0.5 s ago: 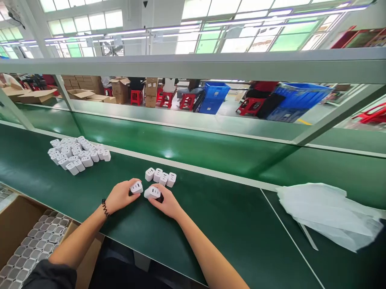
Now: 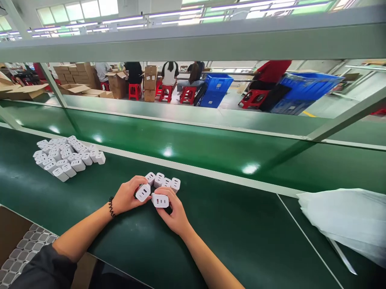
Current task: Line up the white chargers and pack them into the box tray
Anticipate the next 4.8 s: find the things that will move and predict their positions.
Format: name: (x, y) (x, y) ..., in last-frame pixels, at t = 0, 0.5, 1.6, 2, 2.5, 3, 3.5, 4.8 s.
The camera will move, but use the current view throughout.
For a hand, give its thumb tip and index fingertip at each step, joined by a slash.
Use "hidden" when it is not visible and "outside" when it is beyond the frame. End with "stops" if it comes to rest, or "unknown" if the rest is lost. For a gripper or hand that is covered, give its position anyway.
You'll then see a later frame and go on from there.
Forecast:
white charger: (143, 193) (145, 198) (148, 209) (156, 204) (155, 204) (154, 205) (155, 222) (148, 198)
white charger: (160, 201) (163, 204) (162, 217) (173, 215) (173, 220) (172, 221) (192, 194) (180, 215)
white charger: (175, 185) (175, 185) (175, 185) (175, 185) (175, 185) (175, 185) (176, 184) (155, 197)
left hand: (149, 197)/(147, 185) (153, 210)/(144, 189) (157, 229)/(151, 195) (147, 199)/(155, 182) (154, 200)/(158, 194) (152, 193)/(157, 195) (159, 218)/(159, 210) (155, 209)/(159, 188)
right hand: (159, 203)/(155, 194) (158, 205)/(154, 195) (147, 214)/(151, 197) (153, 208)/(156, 191) (153, 209)/(156, 192) (153, 209)/(155, 192) (174, 191)/(180, 180) (164, 204)/(163, 182)

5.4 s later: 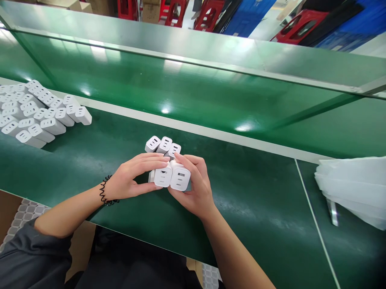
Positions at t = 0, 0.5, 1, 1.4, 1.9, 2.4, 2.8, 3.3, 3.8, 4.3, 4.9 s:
white charger: (180, 177) (180, 178) (180, 179) (179, 178) (178, 177) (178, 176) (177, 176) (176, 177) (176, 183) (177, 181) (175, 166)
white charger: (163, 175) (163, 176) (163, 175) (162, 174) (161, 173) (161, 172) (160, 171) (161, 171) (161, 174) (162, 171) (149, 160)
left hand: (162, 187)/(171, 165) (161, 187)/(171, 164) (161, 187)/(170, 161) (161, 186)/(169, 160) (160, 186)/(167, 160) (160, 185)/(166, 158) (160, 184)/(164, 158) (159, 183)/(164, 158) (159, 184)/(166, 164) (161, 183)/(168, 160) (151, 169)/(152, 151)
right hand: (171, 177)/(175, 154) (171, 178)/(175, 155) (171, 180)/(175, 155) (167, 179)/(172, 153) (166, 180)/(172, 153) (166, 180)/(172, 153) (166, 180)/(171, 154) (166, 177)/(171, 157) (162, 179)/(169, 163) (160, 177)/(169, 164) (164, 169)/(168, 158)

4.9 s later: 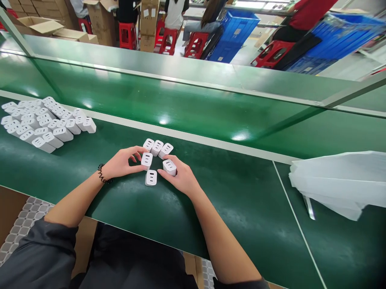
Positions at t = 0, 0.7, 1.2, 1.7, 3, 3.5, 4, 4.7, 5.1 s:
white charger: (169, 167) (163, 162) (163, 163) (163, 163) (163, 176) (160, 185) stops
white charger: (148, 145) (148, 145) (148, 145) (148, 145) (148, 145) (148, 145) (148, 145) (142, 145) (126, 141)
white charger: (157, 148) (157, 148) (157, 148) (157, 148) (157, 148) (157, 148) (157, 148) (151, 144) (132, 142)
white charger: (166, 150) (166, 150) (166, 150) (166, 150) (166, 150) (166, 150) (166, 150) (161, 147) (138, 143)
white charger: (147, 161) (153, 161) (153, 162) (154, 162) (154, 163) (163, 165) (170, 146) (171, 147) (149, 142)
left hand: (148, 168)/(149, 153) (152, 168)/(153, 153) (151, 168)/(148, 158) (150, 168)/(148, 159) (151, 167)/(150, 157) (147, 164)/(155, 163) (142, 152)/(140, 139) (143, 155)/(141, 138) (131, 146)/(130, 132)
right hand: (160, 170)/(163, 161) (161, 169)/(164, 155) (170, 158)/(166, 157) (169, 159)/(165, 157) (161, 180)/(161, 167) (163, 168)/(164, 156) (170, 157)/(179, 140) (165, 150)/(160, 138) (139, 145)/(135, 135)

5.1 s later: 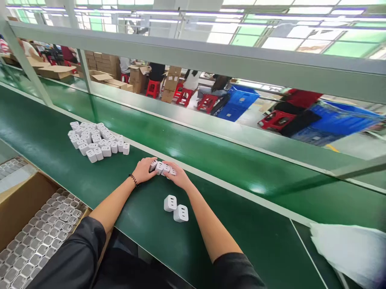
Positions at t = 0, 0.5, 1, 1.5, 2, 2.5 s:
white charger: (181, 214) (181, 214) (180, 204) (178, 204) (180, 202) (177, 201)
white charger: (153, 166) (143, 157) (132, 148) stops
white charger: (159, 168) (146, 161) (134, 155) stops
white charger: (165, 170) (153, 163) (142, 157) stops
white charger: (172, 172) (147, 164) stops
left hand: (156, 172)/(157, 160) (147, 158)/(149, 149) (174, 220)/(183, 192) (177, 214)/(187, 191) (177, 210)/(188, 189) (178, 214)/(186, 186)
right hand: (164, 172)/(161, 163) (167, 170)/(163, 156) (176, 212)/(174, 195) (175, 211)/(175, 196) (177, 208)/(178, 192) (175, 209)/(177, 191)

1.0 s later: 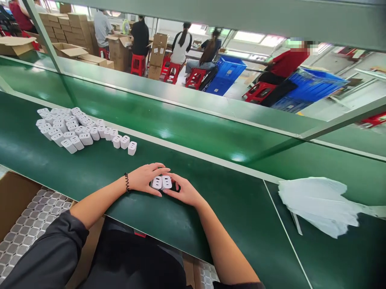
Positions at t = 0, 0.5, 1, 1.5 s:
left hand: (161, 198)/(169, 171) (163, 192)/(172, 169) (163, 189)/(172, 167) (164, 192)/(171, 165)

